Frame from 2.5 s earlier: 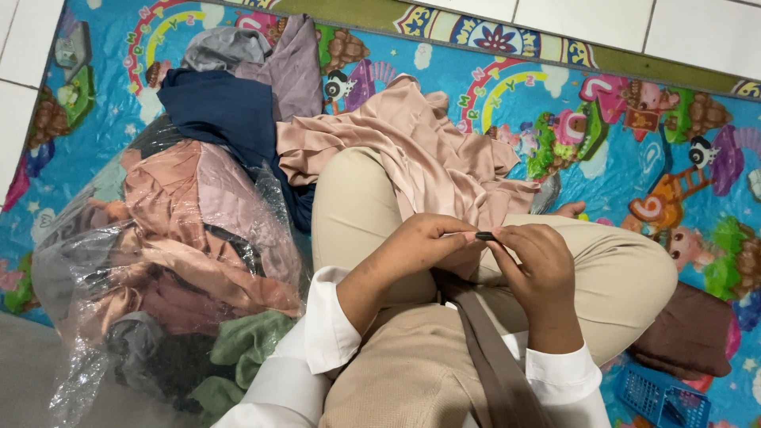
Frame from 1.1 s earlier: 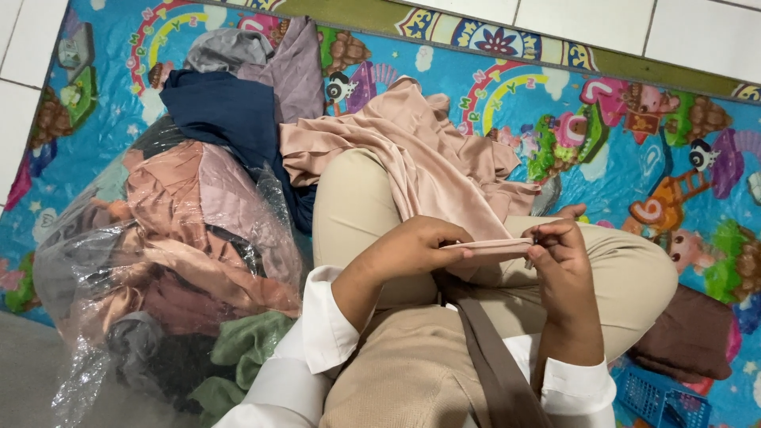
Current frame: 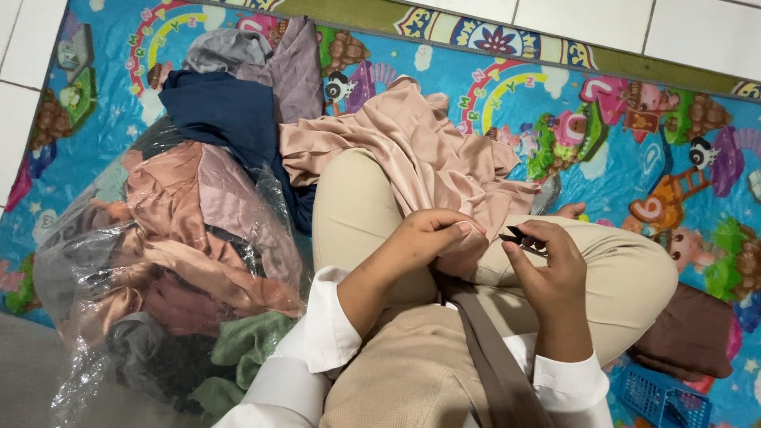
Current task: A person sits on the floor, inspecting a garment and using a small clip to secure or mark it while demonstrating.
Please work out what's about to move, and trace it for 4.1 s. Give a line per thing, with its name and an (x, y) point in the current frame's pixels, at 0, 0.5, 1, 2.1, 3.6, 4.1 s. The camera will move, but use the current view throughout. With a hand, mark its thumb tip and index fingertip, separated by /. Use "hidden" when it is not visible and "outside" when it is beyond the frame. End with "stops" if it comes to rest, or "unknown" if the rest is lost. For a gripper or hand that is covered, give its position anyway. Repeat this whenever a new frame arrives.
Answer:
small black thread snips: (524, 240) (499, 238) (496, 233) (485, 229) (527, 231) (537, 230)
left hand: (464, 225)/(478, 226) (464, 223)/(471, 228) (462, 230)/(473, 229) (463, 231)/(475, 231) (466, 249)/(473, 240) (460, 247)/(472, 243)
right hand: (500, 243)/(519, 229) (483, 236)/(498, 226) (485, 235)/(498, 224) (488, 231)/(492, 226) (528, 236)/(532, 226) (537, 236)/(547, 225)

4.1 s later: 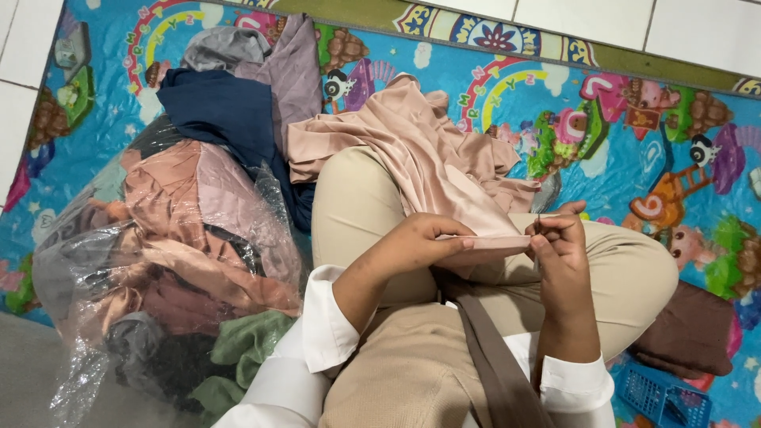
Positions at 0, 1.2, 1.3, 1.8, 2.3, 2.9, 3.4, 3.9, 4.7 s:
small black thread snips: (537, 228) (498, 235) (498, 235) (489, 231) (491, 231) (498, 237) (529, 226) (547, 227) (491, 236)
right hand: (537, 235)/(547, 223) (490, 235)/(503, 224) (491, 235)/(502, 224) (492, 233)/(497, 229) (493, 232)/(498, 230) (482, 236)/(497, 227) (523, 231)/(538, 224) (539, 232)/(559, 225) (480, 240)/(493, 225)

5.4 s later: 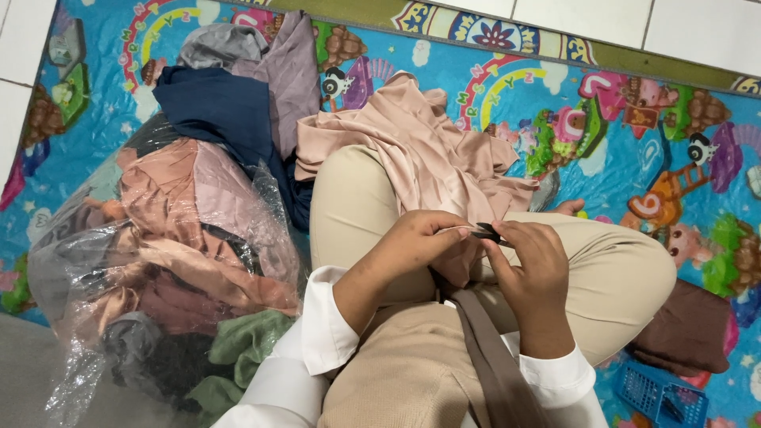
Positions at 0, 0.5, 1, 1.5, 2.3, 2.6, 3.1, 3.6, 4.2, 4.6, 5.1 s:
small black thread snips: (489, 233) (489, 233) (490, 232) (483, 231) (498, 233) (504, 226) (539, 226) (528, 229) (490, 234) (483, 233) (499, 227)
right hand: (483, 236)/(493, 224) (483, 235)/(493, 222) (486, 233)/(495, 222) (486, 233)/(490, 227) (483, 235)/(491, 224) (499, 233)/(510, 224) (533, 232)/(550, 223) (510, 232)/(529, 220) (485, 236)/(496, 227) (486, 237)/(493, 229) (489, 233)/(502, 223)

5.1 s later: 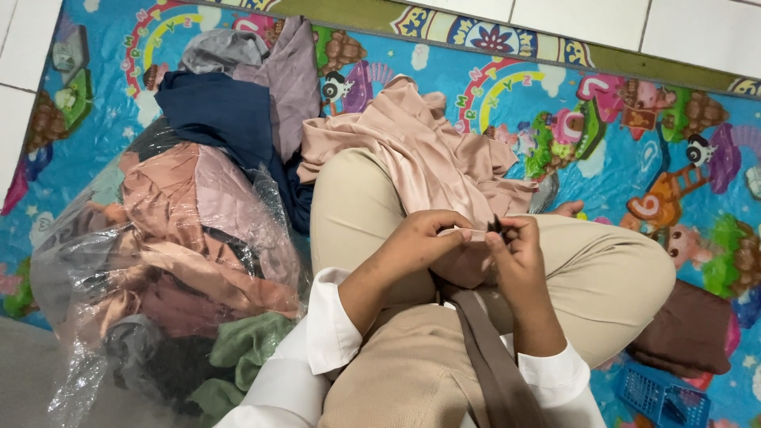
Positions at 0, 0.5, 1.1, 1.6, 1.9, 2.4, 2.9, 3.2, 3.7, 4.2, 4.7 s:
small black thread snips: (498, 228) (533, 226) (541, 225) (496, 236) (495, 238) (505, 237) (510, 232) (525, 228) (530, 228) (493, 240) (485, 237)
right hand: (488, 234)/(501, 225) (530, 233)/(542, 223) (527, 233)/(541, 221) (491, 242)/(502, 227) (492, 241)/(501, 230) (493, 243)/(504, 229) (506, 239)/(514, 228) (521, 237)/(534, 228) (519, 235)/(535, 225) (479, 243)/(494, 228) (482, 240)/(492, 229)

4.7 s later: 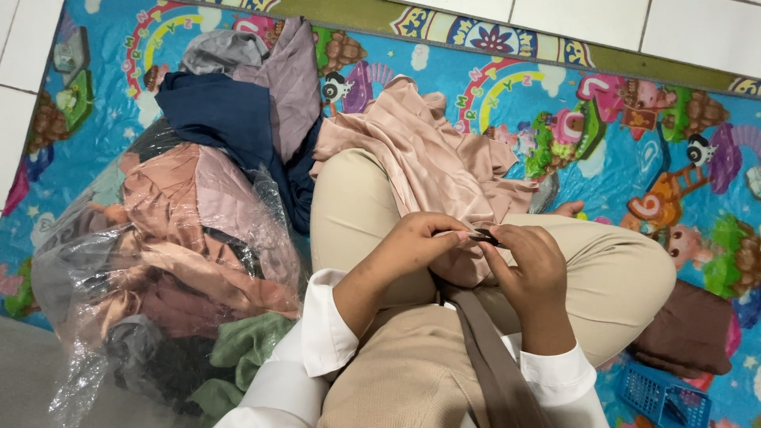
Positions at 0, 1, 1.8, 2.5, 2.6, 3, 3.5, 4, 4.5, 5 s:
small black thread snips: (485, 237) (485, 236) (509, 232) (490, 238) (487, 237) (489, 236) (488, 234) (483, 234) (479, 235) (487, 236)
right hand: (482, 240)/(491, 229) (480, 239)/(489, 227) (501, 239)/(512, 228) (477, 238)/(489, 227) (477, 238)/(488, 226) (479, 238)/(490, 225) (479, 236)/(491, 225) (481, 238)/(490, 226) stops

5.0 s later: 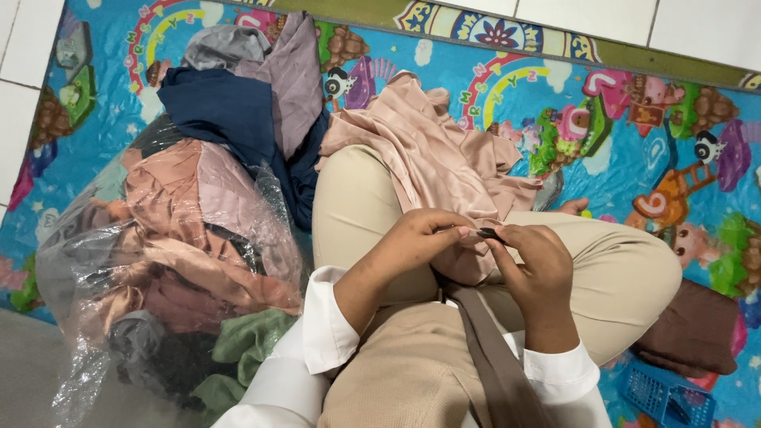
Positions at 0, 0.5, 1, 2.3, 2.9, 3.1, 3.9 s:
small black thread snips: (490, 234) (484, 233) (505, 235) (509, 239) (495, 237) (490, 235) (488, 236)

